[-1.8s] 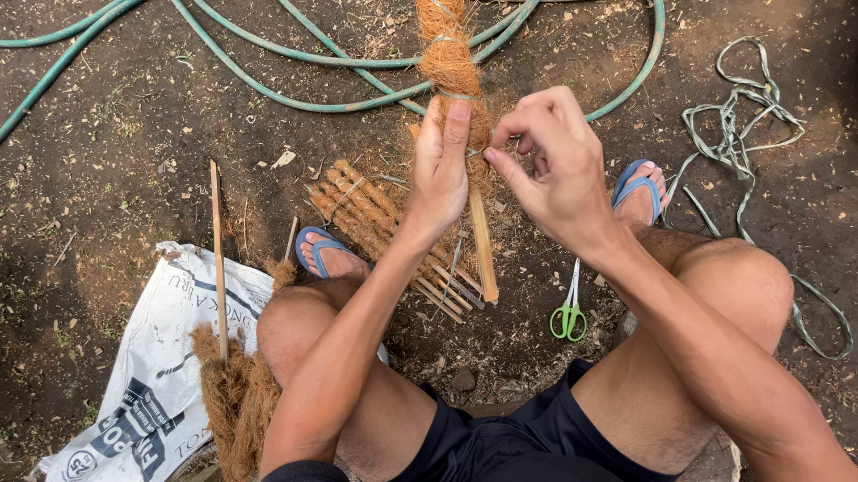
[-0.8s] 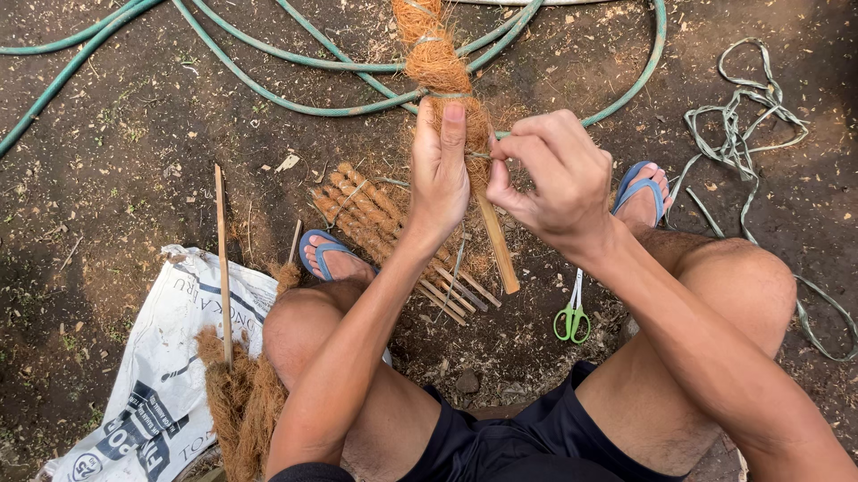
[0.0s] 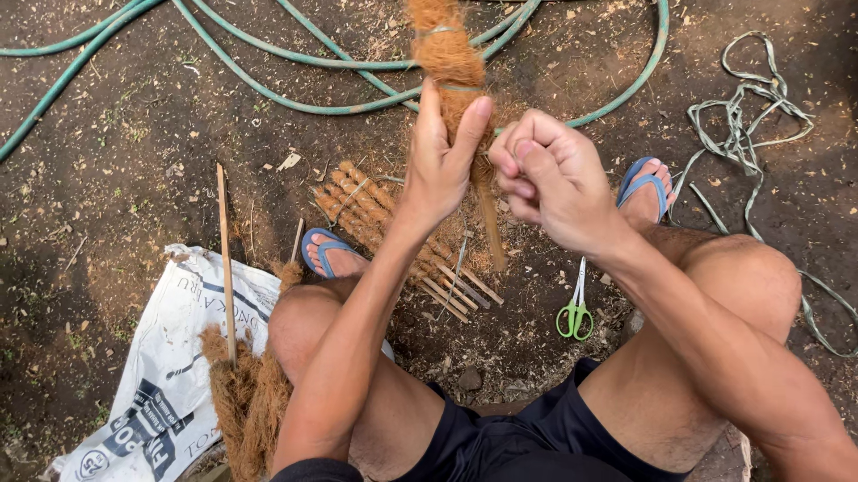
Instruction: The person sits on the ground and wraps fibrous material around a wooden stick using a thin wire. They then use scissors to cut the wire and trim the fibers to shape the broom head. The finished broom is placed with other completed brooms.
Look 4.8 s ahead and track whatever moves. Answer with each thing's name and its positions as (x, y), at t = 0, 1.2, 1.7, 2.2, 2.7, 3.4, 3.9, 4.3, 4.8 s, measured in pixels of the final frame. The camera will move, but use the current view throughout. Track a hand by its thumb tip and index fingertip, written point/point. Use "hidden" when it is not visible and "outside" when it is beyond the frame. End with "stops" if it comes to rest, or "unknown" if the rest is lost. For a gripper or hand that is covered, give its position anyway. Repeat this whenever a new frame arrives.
wooden stick wrapped in coconut fiber: (453, 70) (451, 79) (461, 75) (456, 74) (455, 78) (423, 71) (389, 113) (349, 78) (342, 99)
green-handled scissors: (576, 305) (576, 305) (576, 305) (576, 305) (576, 305) (576, 305) (576, 305) (582, 283) (585, 295)
left hand: (482, 105)/(471, 78) (477, 113)/(469, 99) (479, 110)/(473, 92) (487, 113)/(453, 98) (465, 118)/(474, 85) (442, 108)/(441, 81) (397, 142)/(364, 72) (413, 168)/(380, 103) (408, 182)/(369, 118)
right hand: (518, 145)/(518, 170) (489, 173)/(502, 168) (507, 171)/(528, 183) (506, 171)/(534, 180) (508, 151)/(532, 171) (561, 85)/(554, 97) (561, 224)/(568, 225) (588, 292)/(598, 307) (566, 287)/(565, 297)

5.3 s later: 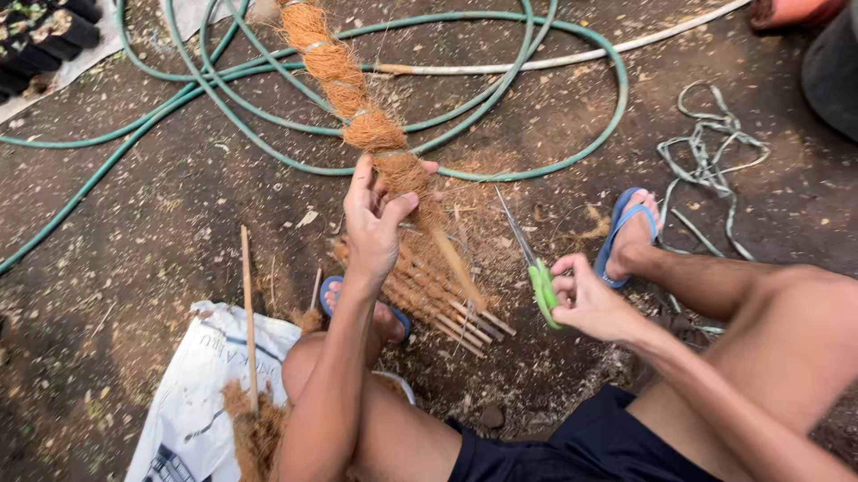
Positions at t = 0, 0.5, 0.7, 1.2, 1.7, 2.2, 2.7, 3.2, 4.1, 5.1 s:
wooden stick wrapped in coconut fiber: (375, 134) (357, 122) (361, 121) (380, 123) (377, 123) (401, 122) (402, 123) (401, 124) (411, 130) (419, 152)
green-handled scissors: (534, 265) (468, 215) (481, 221) (500, 200) (500, 185) (513, 196) (506, 185) (511, 164) (504, 158) (485, 180)
left hand: (411, 195)/(400, 149) (402, 171)/(387, 130) (410, 168)/(389, 128) (426, 174)/(401, 132) (432, 171)/(388, 130) (449, 182)/(403, 133) (441, 180)/(405, 137) (439, 178)/(394, 135) (447, 181)/(411, 139) (447, 177)/(425, 155)
right hand: (552, 314)/(551, 276) (537, 269)/(520, 264) (528, 300)/(520, 274) (517, 291)/(525, 277) (528, 292)/(542, 256) (536, 300)/(546, 260) (539, 282)/(532, 248) (532, 277)/(541, 236) (541, 253)/(546, 242) (539, 265)/(553, 240)

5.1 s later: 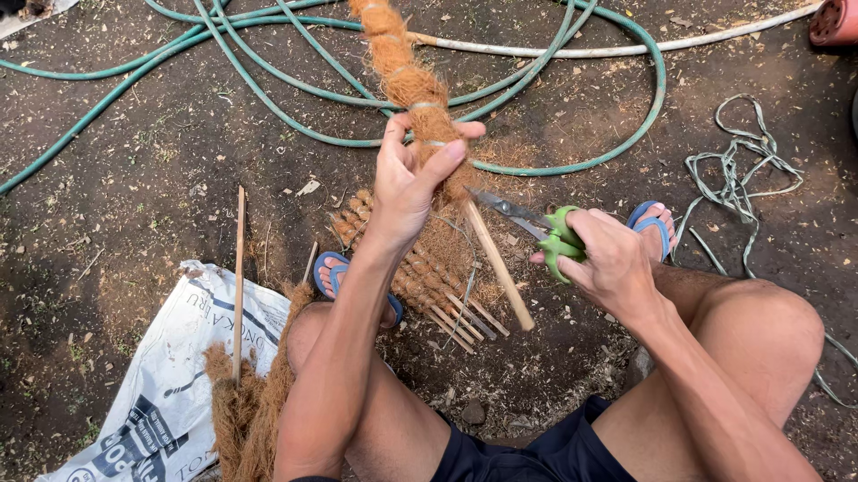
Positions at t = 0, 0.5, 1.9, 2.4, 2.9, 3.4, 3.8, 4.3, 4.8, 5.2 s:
wooden stick wrapped in coconut fiber: (426, 114) (402, 124) (481, 121) (485, 124) (497, 118) (509, 114) (507, 113) (483, 102) (511, 108) (518, 119)
green-handled scissors: (542, 230) (557, 237) (584, 298) (594, 292) (589, 288) (589, 282) (582, 284) (616, 294) (588, 282) (577, 282)
left hand: (456, 147)/(434, 117) (393, 126)/(399, 101) (475, 176)/(469, 116) (481, 173)/(473, 116) (493, 181)/(481, 123) (512, 185)/(492, 127) (514, 184)/(490, 124) (485, 177)/(468, 102) (509, 192)/(488, 114) (523, 208)/(490, 129)
right hand: (544, 254)/(563, 229) (558, 280)/(573, 252) (631, 321)/(599, 337) (637, 313)/(612, 329) (635, 309)/(611, 324) (628, 300)/(598, 314) (605, 319)/(619, 323) (679, 310)/(622, 328) (638, 306)/(592, 322) (616, 305)/(590, 325)

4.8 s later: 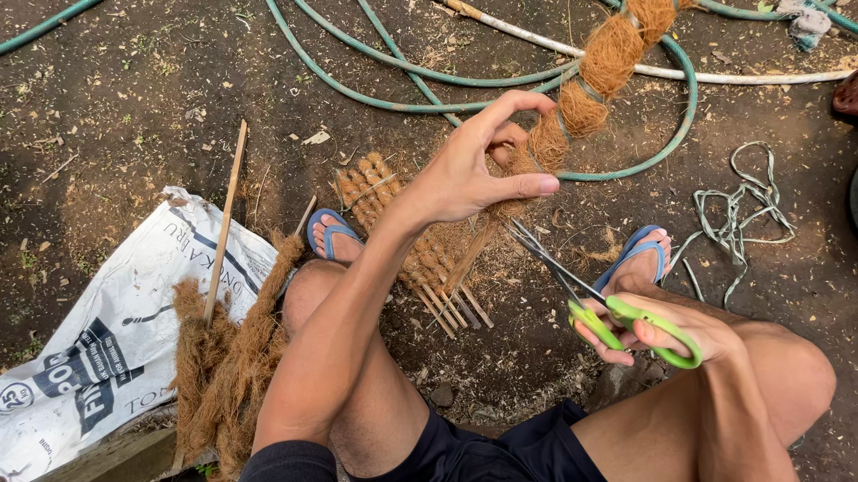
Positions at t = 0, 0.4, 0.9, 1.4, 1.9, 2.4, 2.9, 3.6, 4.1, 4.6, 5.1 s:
wooden stick wrapped in coconut fiber: (582, 107) (584, 120) (528, 93) (543, 113) (555, 121) (500, 109) (522, 133) (564, 143) (540, 132) (549, 144) (542, 139)
green-handled scissors: (593, 297) (587, 295) (620, 293) (591, 302) (582, 304) (600, 303) (597, 301) (590, 307) (603, 303) (590, 309) (568, 321)
left hand: (558, 193)/(553, 107) (565, 212)/(549, 124) (544, 166)/(504, 90) (554, 189)/(513, 117) (559, 205)/(519, 130) (547, 153)/(501, 96) (515, 118)/(516, 134) (551, 182)/(540, 163) (549, 166)/(525, 130) (562, 189)/(525, 148) (550, 174)/(520, 148)
right hand: (643, 330)/(584, 336) (627, 326)/(586, 338) (666, 335)/(614, 326) (636, 332)/(605, 345) (597, 339)/(610, 345) (641, 336)/(619, 342) (641, 332)/(617, 340) (608, 333)/(615, 342) (649, 336)/(631, 348) (608, 331)/(616, 346) (585, 353)/(600, 357)

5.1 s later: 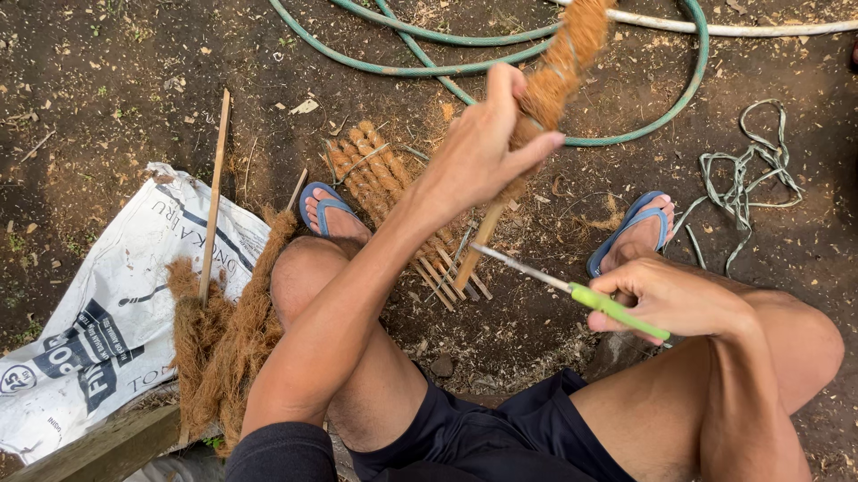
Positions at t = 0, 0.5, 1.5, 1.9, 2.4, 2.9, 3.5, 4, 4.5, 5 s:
wooden stick wrapped in coconut fiber: (547, 94) (449, 51) (401, 29) (426, 60) (444, 82) (447, 86) (446, 84) (448, 85) (415, 78) (424, 78)
green-handled scissors: (574, 291) (592, 227) (575, 212) (585, 213) (585, 216) (582, 214) (582, 224) (578, 233) (564, 248) (544, 242)
left hand: (555, 134)/(522, 106) (448, 78)/(474, 34) (372, 7)/(421, 5) (435, 63)/(450, 21) (446, 78)/(461, 53) (456, 85)/(478, 76) (462, 90)/(465, 51) (465, 105)/(467, 65) (433, 88)/(426, 43) (452, 95)/(439, 52)
right hand: (591, 323)/(607, 326) (575, 255)/(607, 240) (555, 256)/(567, 240) (565, 255)/(591, 226) (564, 271)/(615, 220) (563, 276)/(611, 222) (557, 270)/(617, 220) (572, 253)/(622, 239) (555, 296)/(590, 248) (557, 276)/(581, 232)

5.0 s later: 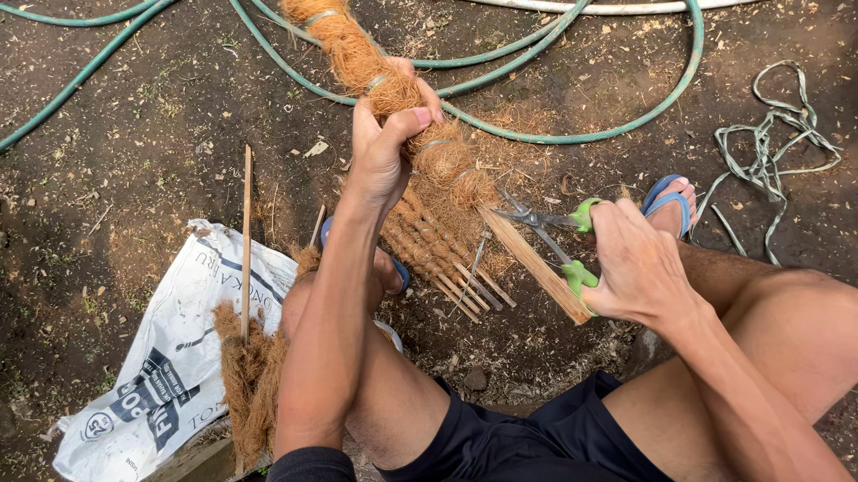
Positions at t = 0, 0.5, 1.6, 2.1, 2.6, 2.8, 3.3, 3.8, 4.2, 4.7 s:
wooden stick wrapped in coconut fiber: (399, 104) (395, 101) (396, 98) (389, 84) (363, 95) (355, 106) (372, 91) (414, 112) (433, 117) (444, 109)
green-handled scissors: (552, 236) (557, 235) (591, 229) (572, 225) (566, 215) (573, 219) (578, 215) (560, 238) stops
left hand: (426, 115)/(411, 79) (415, 110)/(406, 70) (442, 141)/(432, 91) (480, 145)/(452, 93) (498, 158)/(466, 103) (494, 159)/(452, 96) (476, 161)/(436, 88) (444, 173)/(427, 73) (460, 174)/(441, 62) (470, 169)/(432, 48)
right hand: (572, 268)/(588, 221) (569, 263)/(597, 231) (570, 272)/(605, 234) (561, 271)/(601, 233) (565, 248)/(590, 227) (570, 250)/(598, 238) (566, 265)/(609, 220) (568, 288)/(594, 223) (564, 286)/(589, 225) (571, 261)/(605, 250)

